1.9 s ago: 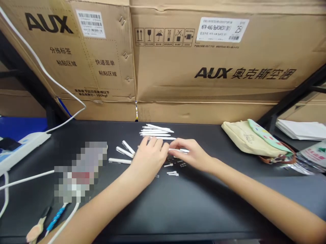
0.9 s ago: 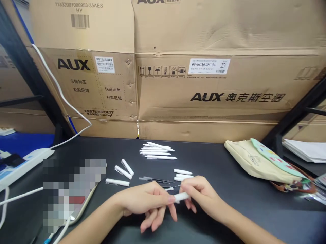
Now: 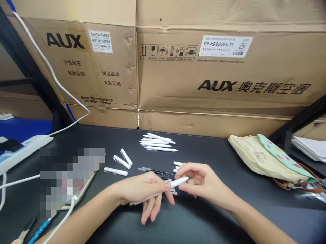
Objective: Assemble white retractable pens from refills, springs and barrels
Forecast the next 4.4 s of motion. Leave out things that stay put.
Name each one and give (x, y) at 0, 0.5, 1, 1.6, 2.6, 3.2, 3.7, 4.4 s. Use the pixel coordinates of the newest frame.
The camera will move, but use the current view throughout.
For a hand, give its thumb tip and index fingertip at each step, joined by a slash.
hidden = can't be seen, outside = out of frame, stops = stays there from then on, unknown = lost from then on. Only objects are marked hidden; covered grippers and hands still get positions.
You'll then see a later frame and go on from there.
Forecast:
white pen barrel with clip: (150, 196) (155, 191) (158, 189) (154, 191) (165, 174) (162, 175) (160, 172) (161, 181)
white tapered pen tip section: (179, 182) (179, 176) (181, 175) (190, 161) (190, 160) (182, 154) stops
black pen refill: hidden hidden hidden (174, 174) (175, 169) (177, 170) (175, 161) (177, 177)
left hand: (175, 183)/(173, 210) (176, 181)/(178, 201) (177, 181)/(183, 191) (174, 177)/(181, 170) (176, 175)/(176, 171) (176, 175)/(174, 175) (173, 167)/(172, 169) (176, 182)/(177, 184)
right hand: (178, 187)/(176, 180) (184, 176)/(183, 165) (183, 177)/(181, 172) (192, 159)/(194, 158) (187, 160)/(186, 159) (187, 173)/(188, 168) (182, 180)/(181, 177) (186, 179)/(186, 176)

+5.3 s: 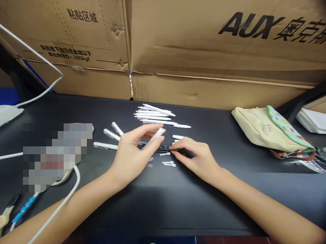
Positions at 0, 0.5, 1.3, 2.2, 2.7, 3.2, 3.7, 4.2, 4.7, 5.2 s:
white pen barrel with clip: (155, 138) (158, 131) (130, 128) (121, 126) stops
white tapered pen tip section: (182, 126) (182, 126) (182, 126) (182, 126) (182, 126) (182, 126) (182, 126) (182, 126) (179, 124) (179, 133)
black pen refill: (162, 148) (159, 147) (154, 144) hidden hidden hidden hidden hidden hidden hidden
small white clicker piece: hidden hidden hidden hidden (176, 166) (174, 154) (172, 155) (168, 160) hidden hidden
left hand: (163, 138)/(164, 127) (171, 152)/(172, 156) (124, 129)/(133, 131) (176, 162)/(177, 160) (173, 161)/(173, 166) (154, 155)/(155, 159) (154, 153)/(157, 155) (154, 146)/(156, 150) (162, 159)/(158, 156) (163, 167)/(157, 171)
right hand: (175, 151)/(170, 152) (180, 140)/(170, 146) (178, 149)/(175, 143) (177, 155)/(165, 146) (177, 156)/(166, 139) (181, 145)/(178, 139) (177, 151)/(177, 150) (172, 159)/(169, 163) (173, 130)/(170, 129) (177, 131)/(176, 133)

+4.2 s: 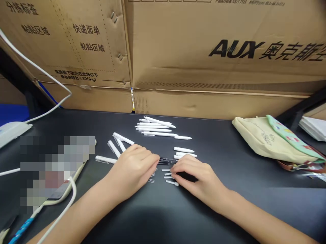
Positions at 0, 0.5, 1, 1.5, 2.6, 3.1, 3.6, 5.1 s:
white tapered pen tip section: (183, 138) (180, 138) (180, 146) (179, 117) stops
white pen barrel with clip: (152, 134) (152, 134) (152, 134) (151, 134) (160, 180) (157, 180) (157, 179) (153, 167)
white tapered pen tip section: (169, 135) (169, 135) (169, 135) (167, 136) (183, 175) (179, 171) (181, 170) (183, 148)
left hand: (156, 161)/(157, 164) (164, 175)/(160, 171) (166, 183)/(160, 187) (164, 190)/(161, 185) (174, 177)/(173, 189) (174, 174)/(171, 182) (174, 177)/(175, 177) (166, 169)/(169, 168)
right hand: (174, 174)/(172, 178) (175, 143)/(171, 142) (178, 144)/(178, 146) (168, 136)/(169, 138) (181, 178)/(177, 168) (180, 173)/(176, 174) (183, 175)/(177, 170) (183, 152)/(177, 151)

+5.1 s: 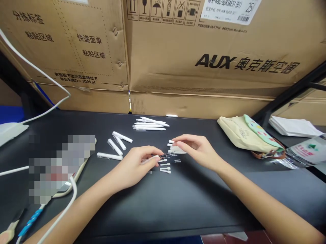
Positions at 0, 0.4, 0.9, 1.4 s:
white pen barrel with clip: (151, 160) (144, 150) (149, 160) (127, 146)
black pen refill: (164, 155) (159, 145) (163, 160) (160, 154)
left hand: (162, 158)/(165, 158) (155, 149)/(158, 148) (159, 161)/(166, 162) (126, 147)/(133, 146)
right hand: (176, 145)/(171, 145) (179, 157)/(178, 160) (170, 166)/(165, 162) (169, 156)/(166, 158)

